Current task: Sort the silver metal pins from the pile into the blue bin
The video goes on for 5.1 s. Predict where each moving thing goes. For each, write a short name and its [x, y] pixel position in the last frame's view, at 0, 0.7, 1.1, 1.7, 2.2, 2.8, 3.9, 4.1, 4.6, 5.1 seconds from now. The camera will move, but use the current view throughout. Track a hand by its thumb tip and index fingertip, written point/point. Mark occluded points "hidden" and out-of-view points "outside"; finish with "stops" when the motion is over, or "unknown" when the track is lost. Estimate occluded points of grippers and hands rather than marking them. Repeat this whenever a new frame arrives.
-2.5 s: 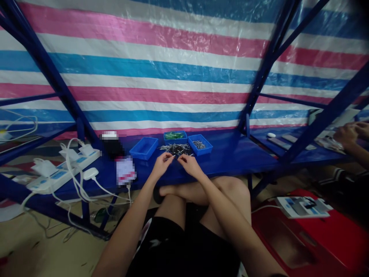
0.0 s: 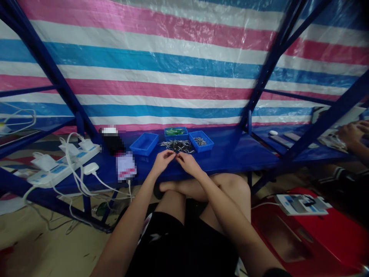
silver metal pin: [176, 155] [193, 143] hidden hidden hidden hidden hidden hidden hidden hidden
left hand: [176, 155]/[176, 154] [171, 151]/[172, 153] [164, 145]/[165, 145] [176, 158]/[179, 157] [176, 157]/[177, 157] [177, 158]/[177, 157] [177, 159]/[177, 158] [176, 157]/[176, 157] [177, 158]/[177, 158] [173, 154]/[174, 159]
right hand: [177, 158]/[176, 158] [191, 147]/[191, 148] [183, 154]/[182, 151] [181, 159]/[180, 156] [178, 160]/[177, 161] [178, 159]/[178, 160] [179, 157]/[178, 158] [177, 159]/[176, 160] [180, 156]/[178, 156] [180, 156]/[179, 154]

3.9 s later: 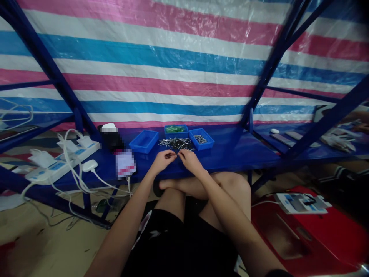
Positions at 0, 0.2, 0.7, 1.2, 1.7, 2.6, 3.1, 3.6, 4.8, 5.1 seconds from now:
left hand: [176, 156]/[176, 156] [175, 154]/[176, 154] [176, 155]/[177, 155] [173, 151]/[173, 157] [169, 149]/[170, 152] [166, 149]/[165, 150] [176, 155]/[177, 156] stops
right hand: [178, 154]/[178, 155] [177, 157]/[176, 158] [180, 153]/[178, 153] [180, 153]/[179, 151] [186, 145]/[192, 136] [180, 157]/[179, 152] [181, 155]/[180, 156] [179, 155]/[178, 156] [179, 155]/[176, 151] [181, 153]/[179, 153]

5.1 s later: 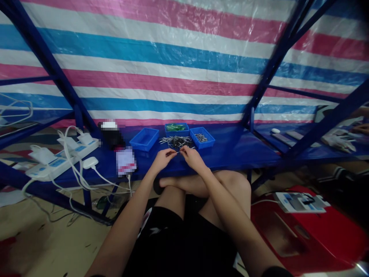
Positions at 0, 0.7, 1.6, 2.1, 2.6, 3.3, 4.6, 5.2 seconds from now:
left hand: [177, 154]/[178, 154] [177, 155]/[177, 155] [176, 154]/[176, 153] [176, 154]/[176, 154] [176, 155]/[176, 154] [173, 150]/[173, 152] [163, 145]/[161, 144] [175, 151]/[177, 151]
right hand: [182, 152]/[180, 152] [180, 151]/[178, 151] [177, 157]/[177, 160] [179, 154]/[176, 154] [181, 152]/[178, 151] [180, 154]/[180, 152] [176, 160]/[176, 155] [200, 143]/[197, 145]

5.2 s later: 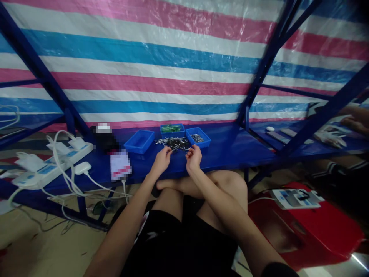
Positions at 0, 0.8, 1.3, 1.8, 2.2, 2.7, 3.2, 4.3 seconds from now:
left hand: [171, 152]/[172, 152] [173, 153]/[173, 153] [176, 166]/[178, 155] [172, 156]/[174, 154] stops
right hand: [196, 144]/[193, 146] [178, 153]/[175, 154] [179, 153]/[178, 156] [175, 157]/[174, 158] [176, 151]/[175, 150] [177, 154]/[175, 152] [176, 157]/[174, 156] [178, 154]/[175, 154]

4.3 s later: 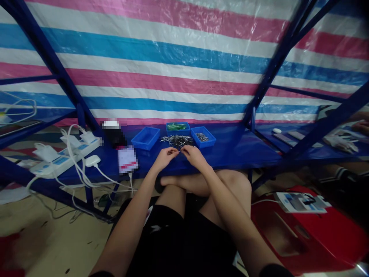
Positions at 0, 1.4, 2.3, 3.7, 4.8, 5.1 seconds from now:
silver metal pin: [179, 151] [178, 152] [179, 150] [194, 138] hidden hidden
left hand: [179, 153]/[179, 153] [178, 154]/[177, 152] [178, 152]/[178, 151] [173, 148]/[175, 149] [166, 147]/[165, 147] [179, 154]/[179, 155]
right hand: [183, 152]/[180, 152] [179, 155]/[178, 155] [182, 152]/[180, 150] [193, 140]/[193, 137] [181, 156]/[180, 150] [184, 152]/[182, 150]

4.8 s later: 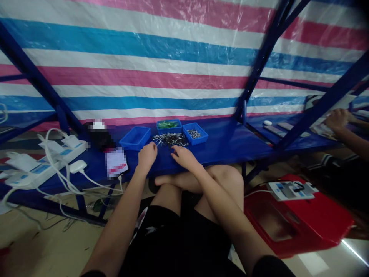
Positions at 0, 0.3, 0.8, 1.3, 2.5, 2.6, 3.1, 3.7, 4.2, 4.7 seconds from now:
left hand: [158, 147]/[157, 147] [171, 153]/[172, 153] [169, 152]/[170, 151] [170, 152]/[170, 152] [170, 153]/[171, 153] [170, 153]/[170, 152] [170, 152]/[170, 152] [170, 153]/[170, 152] [170, 153]/[170, 152] [167, 150]/[169, 152]

